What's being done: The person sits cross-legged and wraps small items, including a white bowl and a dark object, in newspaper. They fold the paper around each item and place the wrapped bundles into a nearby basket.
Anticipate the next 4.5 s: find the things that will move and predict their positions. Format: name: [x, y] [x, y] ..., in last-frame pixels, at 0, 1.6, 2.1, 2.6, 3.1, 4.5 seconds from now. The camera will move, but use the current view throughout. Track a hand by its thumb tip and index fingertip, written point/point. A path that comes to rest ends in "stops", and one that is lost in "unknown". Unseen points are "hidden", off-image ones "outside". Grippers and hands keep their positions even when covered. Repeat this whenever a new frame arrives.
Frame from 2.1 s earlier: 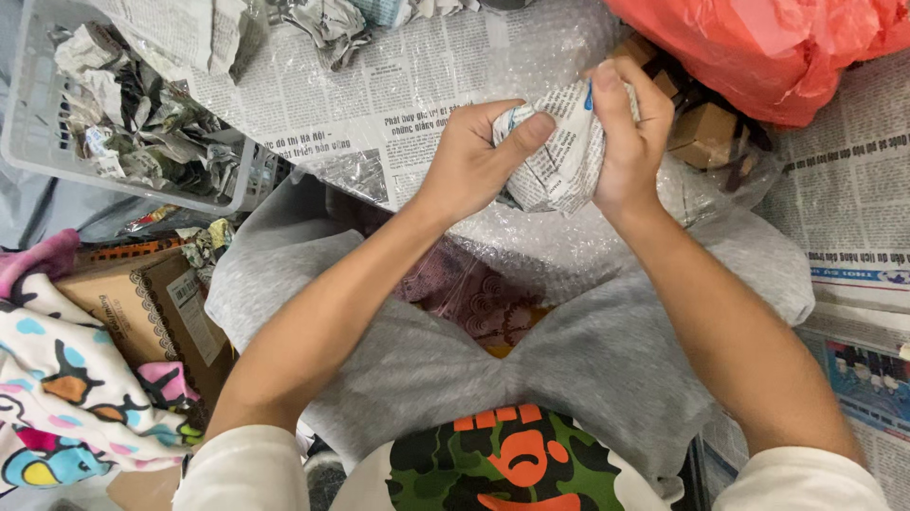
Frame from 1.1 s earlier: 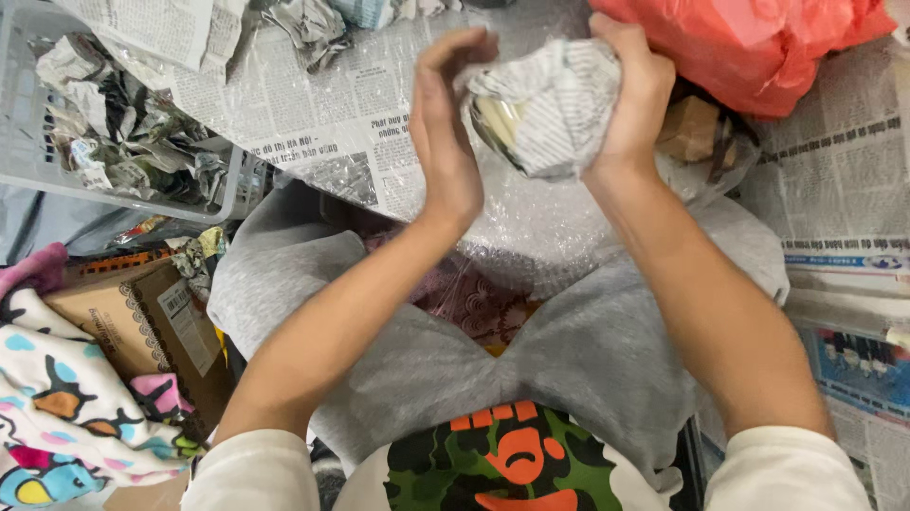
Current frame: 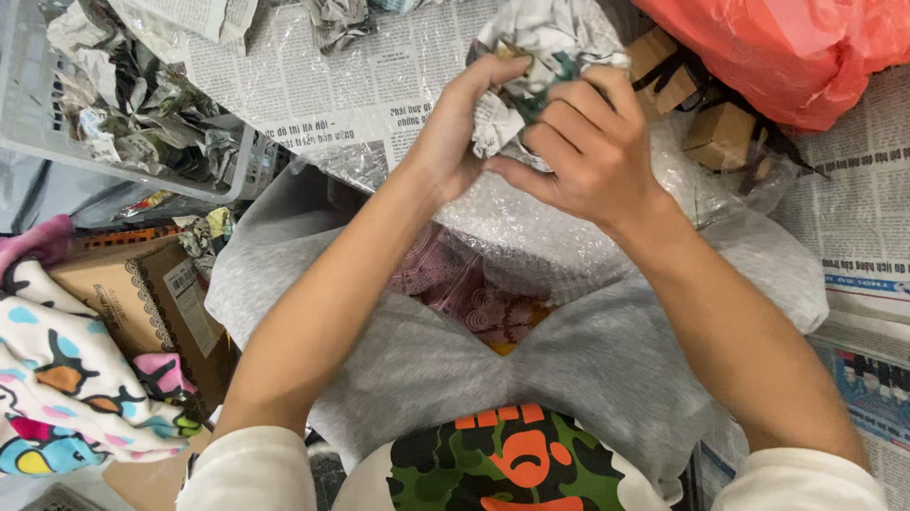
round newspaper-wrapped bundle: [543, 68] outside hidden hidden hidden hidden
wrinkled black-and-white newspaper sheet: [338, 20] [326, 16] [458, 74] [526, 130] [536, 162] [542, 156]
left hand: [515, 58]/[541, 64] outside [458, 115]/[452, 68] [496, 113]/[480, 86] unknown
right hand: [486, 164]/[532, 135] [486, 191]/[486, 154] [480, 163]/[502, 82] [542, 127]/[549, 90] [598, 107]/[587, 107] [589, 125]/[574, 88]

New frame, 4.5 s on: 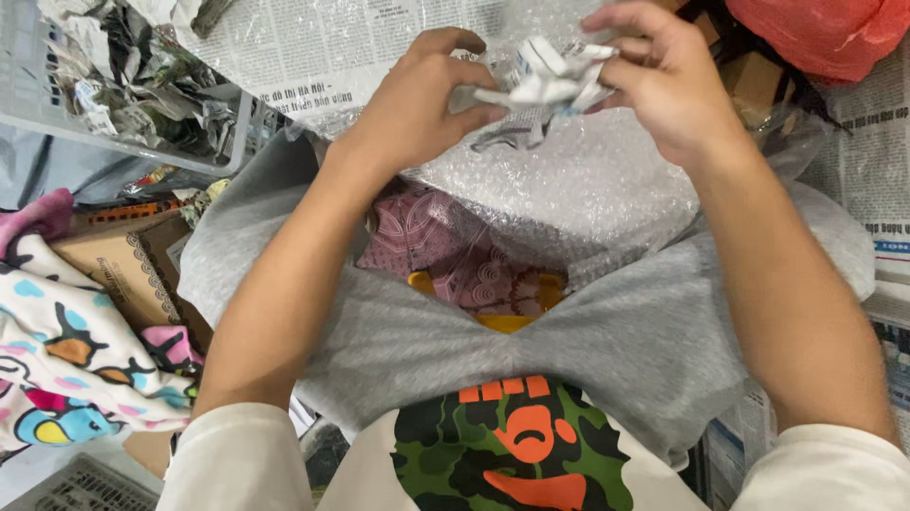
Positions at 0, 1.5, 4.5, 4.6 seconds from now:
wrinkled black-and-white newspaper sheet: [547, 85] [552, 63] [509, 88] [511, 92]
newspaper sheet with green photo and blue stripe: [156, 10] [156, 10] hidden [406, 19]
left hand: [498, 122]/[499, 87] [460, 26]/[461, 29] unknown
right hand: [601, 62]/[584, 20] [645, 3]/outside [512, 127]/[520, 58] [529, 90]/[530, 41]

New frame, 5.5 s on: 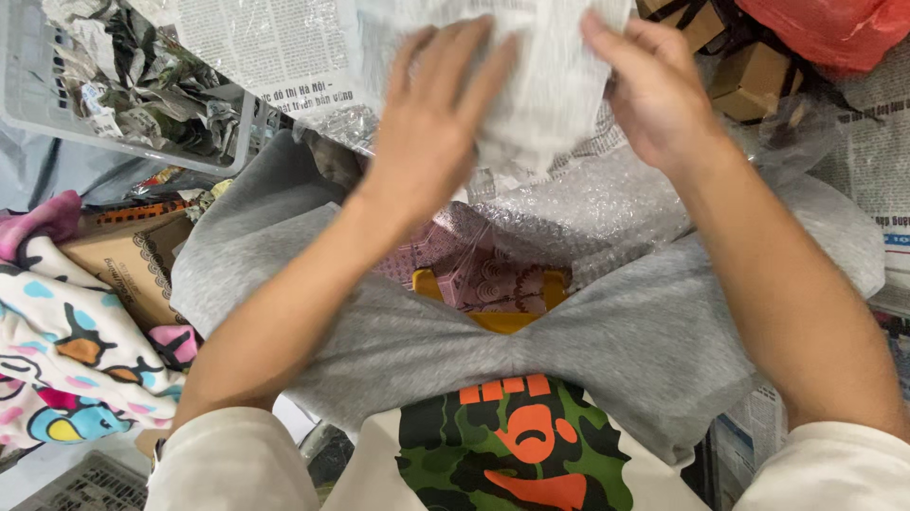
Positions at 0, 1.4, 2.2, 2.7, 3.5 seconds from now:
newspaper sheet with green photo and blue stripe: [512, 71] [454, 116] [515, 220] [528, 180] [534, 121]
left hand: [458, 106]/[511, 43] [408, 58]/[390, 56] [524, 155]/[547, 146] [507, 85]/[527, 103] [470, 65]/[490, 73]
right hand: [587, 33]/[565, 28] [636, 65]/[602, 89] [629, 128]/[600, 108] [664, 117]/[634, 10] outside/[674, 5]

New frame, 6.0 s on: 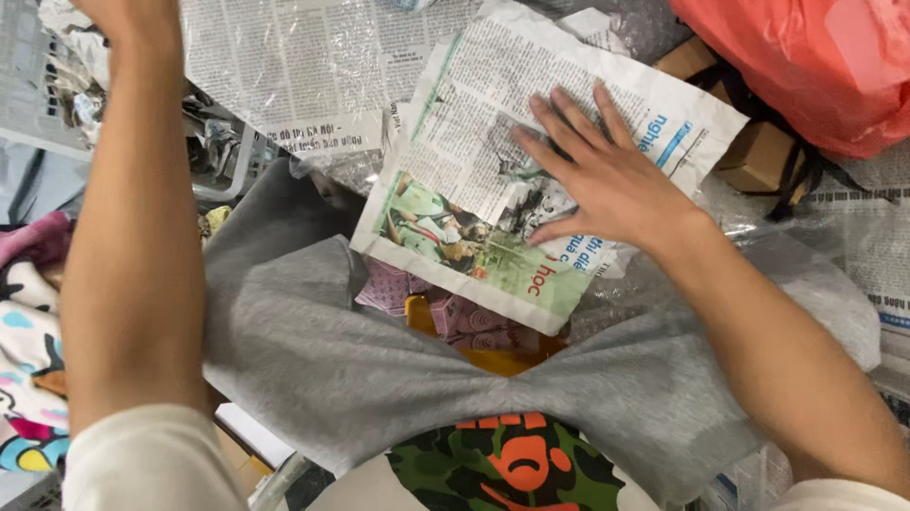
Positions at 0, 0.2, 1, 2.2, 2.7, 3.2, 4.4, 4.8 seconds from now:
newspaper sheet with green photo and blue stripe: [533, 163] [533, 167] [559, 168] [491, 163] [489, 161] [481, 157] [472, 169] [497, 130]
right hand: [534, 251]/[517, 130] [534, 246]/[531, 120] [631, 198]/[629, 181] [550, 207]/[543, 111] [562, 167]/[591, 78] [527, 134]/[550, 82] [552, 198]/[529, 172] [599, 172]/[596, 150]

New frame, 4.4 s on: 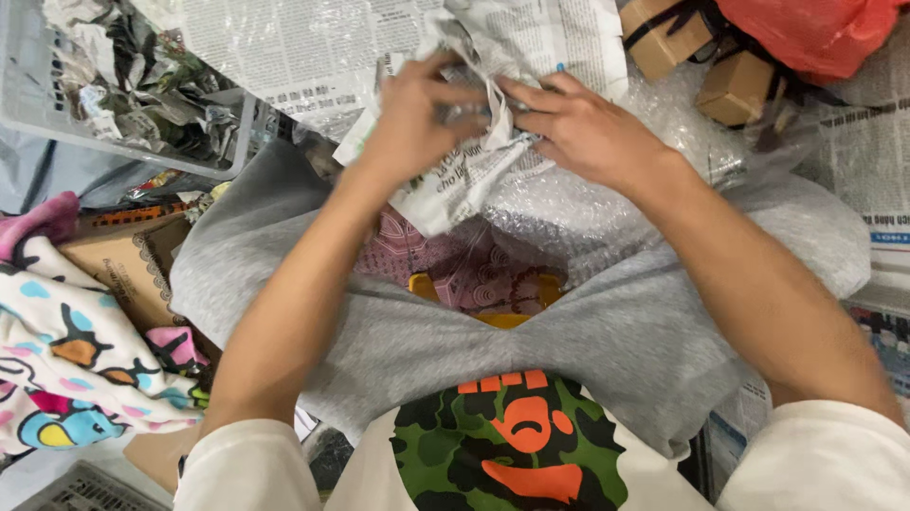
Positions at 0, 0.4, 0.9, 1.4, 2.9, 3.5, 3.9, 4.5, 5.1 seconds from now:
newspaper sheet with green photo and blue stripe: [462, 125] [483, 75] [545, 79] [434, 90] [517, 73] [509, 89] [532, 126] [545, 150] [551, 190]
left hand: [480, 127]/[485, 98] [346, 66]/[342, 49] [520, 173]/[493, 128] [523, 160]/[523, 124] [506, 129]/[525, 136] [497, 138]/[493, 104] [544, 198]/[515, 116] [555, 221]/[537, 146] [536, 187]/[569, 148]
right hand: [541, 148]/[517, 122] [584, 112]/[580, 89] [579, 138]/[579, 125] [556, 155]/[549, 122] [541, 162]/[568, 58] [540, 152]/[546, 81] [572, 120]/[540, 95] [589, 121]/[570, 108] [587, 147]/[569, 143]

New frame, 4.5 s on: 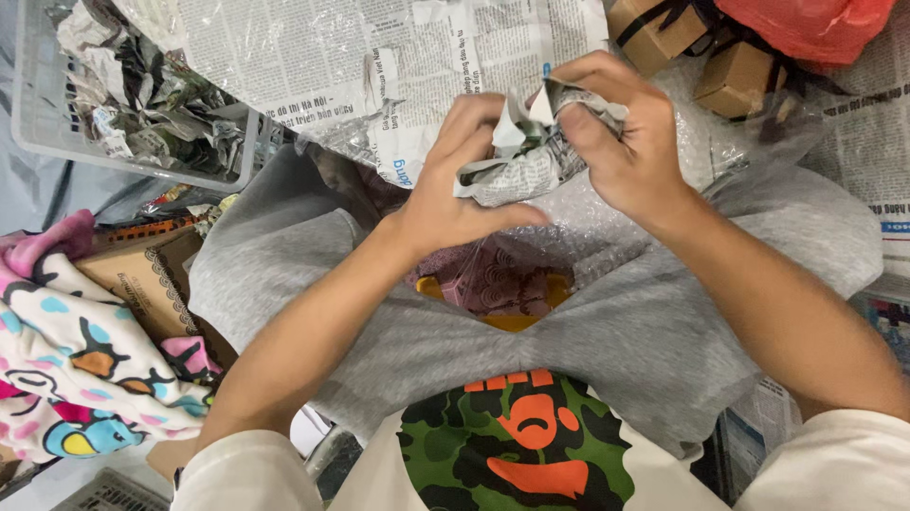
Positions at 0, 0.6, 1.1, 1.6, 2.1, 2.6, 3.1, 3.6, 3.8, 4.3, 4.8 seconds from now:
newspaper sheet with green photo and blue stripe: [529, 145] [537, 185] [515, 154] [539, 95] [511, 69] [540, 79] [508, 28] [497, 54] [461, 75] [442, 65] [415, 70]
left hand: [542, 217]/[519, 142] [520, 184]/[554, 142] [502, 148]/[514, 127] [464, 82]/[532, 102] [455, 35]/[500, 54] [482, 34]/[521, 39] outside/[468, 10] [404, 6]/[440, 6] [382, 16]/[419, 0] outside/[397, 13] [354, 21]/[396, 16]
right hand: [568, 113]/[551, 101] [566, 141]/[551, 137] [492, 187]/[510, 121] [502, 107]/[547, 95] [500, 47]/[515, 39] outside/[567, 38] [529, 26]/[531, 9] [494, 111]/[504, 78] [469, 129]/[472, 72] [462, 120]/[473, 72] [453, 148]/[454, 85]

